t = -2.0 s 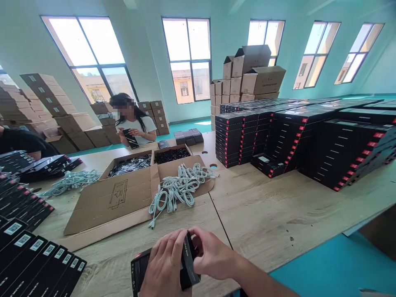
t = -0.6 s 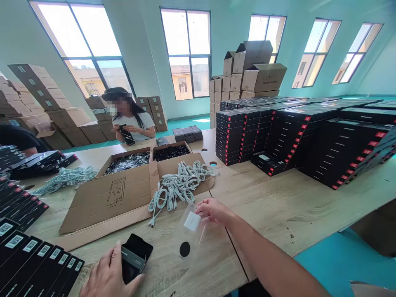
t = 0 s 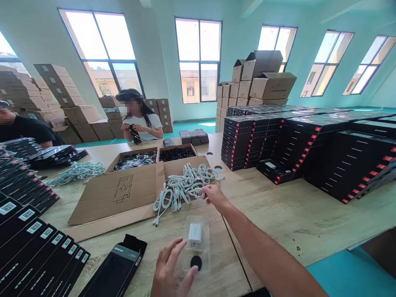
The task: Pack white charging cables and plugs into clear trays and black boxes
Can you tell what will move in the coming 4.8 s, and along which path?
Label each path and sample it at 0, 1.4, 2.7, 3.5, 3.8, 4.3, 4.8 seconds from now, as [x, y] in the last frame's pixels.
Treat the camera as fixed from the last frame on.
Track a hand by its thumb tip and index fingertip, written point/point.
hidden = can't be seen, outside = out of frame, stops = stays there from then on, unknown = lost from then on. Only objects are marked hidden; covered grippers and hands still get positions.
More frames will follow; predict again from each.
coiled white charging cable: [197, 193] [174, 244] [184, 250] [180, 247] [178, 245] [192, 243] [211, 234]
left hand: [187, 263]/[184, 242] [178, 240]/[177, 232] [182, 238]/[187, 252] unknown
right hand: [197, 192]/[199, 199] [181, 233]/[180, 228] [191, 230]/[190, 231] [183, 232]/[181, 239] [182, 232]/[178, 237] [192, 213]/[186, 221] [208, 210]/[204, 208]

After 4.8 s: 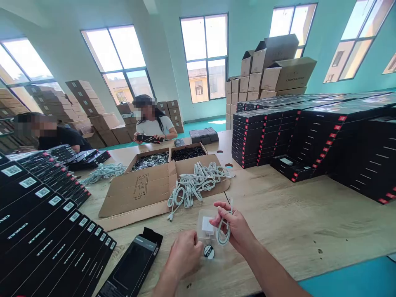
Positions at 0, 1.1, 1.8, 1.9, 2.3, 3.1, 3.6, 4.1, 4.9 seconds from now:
clear tray with white plug: [209, 237] [194, 226] [195, 229] [196, 230] [196, 228] [192, 225] [197, 230] [195, 234] [196, 238]
coiled white charging cable: [223, 229] [202, 235] [204, 238] [204, 239] [203, 235] [202, 237] [206, 243] [203, 249] [203, 253]
left hand: [203, 246]/[198, 248] [202, 234]/[199, 226] [205, 239]/[200, 229] [206, 241]/[202, 229] [205, 238]/[198, 227] [199, 231]/[194, 214] [204, 235]/[199, 219] [202, 238]/[195, 219] [202, 243]/[194, 220]
right hand: [220, 205]/[217, 204] [202, 233]/[201, 208] [207, 234]/[202, 219] [207, 235]/[204, 225] [205, 230]/[204, 230] [213, 225]/[210, 218] [209, 219]/[215, 215] [204, 218]/[200, 221] [202, 223]/[198, 225]

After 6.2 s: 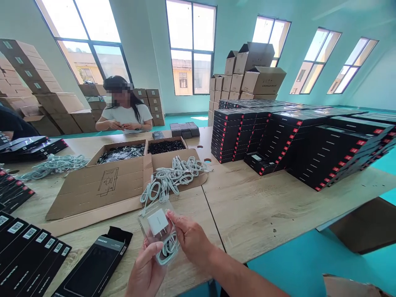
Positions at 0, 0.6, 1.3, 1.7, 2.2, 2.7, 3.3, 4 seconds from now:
clear tray with white plug: [161, 233] [162, 231] [164, 235] [162, 234] [164, 237] [159, 241] [156, 240] [154, 245]
coiled white charging cable: [168, 247] [169, 246] [168, 252] [169, 249] [170, 254] [166, 257] [164, 255] [164, 261]
left hand: [165, 240]/[161, 215] [163, 238]/[162, 215] [164, 245]/[163, 218] [159, 245]/[161, 215] [161, 249]/[164, 222] [159, 250]/[157, 221] [154, 249]/[156, 221] [151, 255]/[151, 223]
right hand: [175, 226]/[166, 213] [176, 223]/[166, 212] [176, 230]/[168, 213] [180, 222]/[171, 210] [177, 226]/[172, 212] [171, 225]/[166, 212] [174, 252]/[164, 226] [172, 250]/[159, 235]

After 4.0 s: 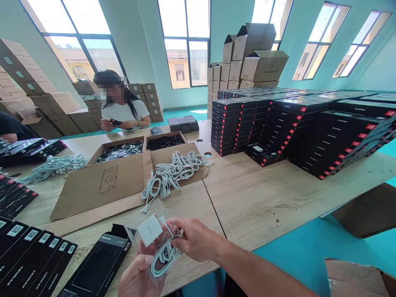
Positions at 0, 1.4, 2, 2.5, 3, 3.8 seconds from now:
black retail box with window: [97, 263] [96, 273] [124, 241] [153, 234] [147, 237] [152, 227]
clear tray with white plug: [155, 241] [179, 212] [162, 206] [160, 208] [133, 213] [156, 230]
coiled white charging cable: [165, 256] [168, 223] [150, 219] [158, 227] hidden hidden
left hand: [152, 251]/[151, 220] [122, 247]/[115, 233] [148, 237]/[136, 206] [166, 235]/[143, 204] [157, 238]/[109, 222] [143, 231]/[149, 218]
right hand: [174, 245]/[159, 231] [195, 204]/[196, 192] [178, 205]/[179, 184] [167, 217]/[159, 201] [160, 208]/[140, 215] [172, 202]/[172, 205]

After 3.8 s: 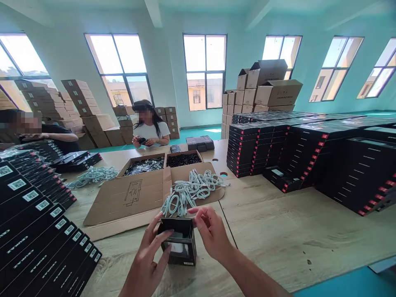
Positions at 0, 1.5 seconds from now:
clear tray with white plug: [179, 246] [178, 236]
left hand: [166, 245]/[172, 233] [182, 253]/[159, 229]
right hand: [195, 219]/[195, 223] [190, 218]/[185, 212]

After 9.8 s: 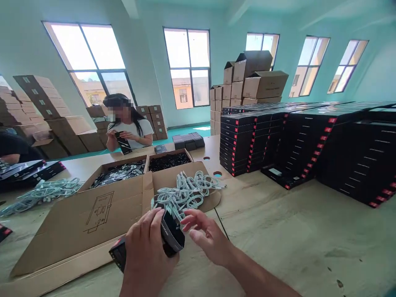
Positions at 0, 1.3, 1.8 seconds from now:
black retail box with window: [147, 242] [159, 243] hidden
left hand: [170, 240]/[170, 215] [174, 241]/[179, 211] unknown
right hand: [192, 235]/[183, 216] [185, 233]/[191, 224] [196, 229]/[198, 235]

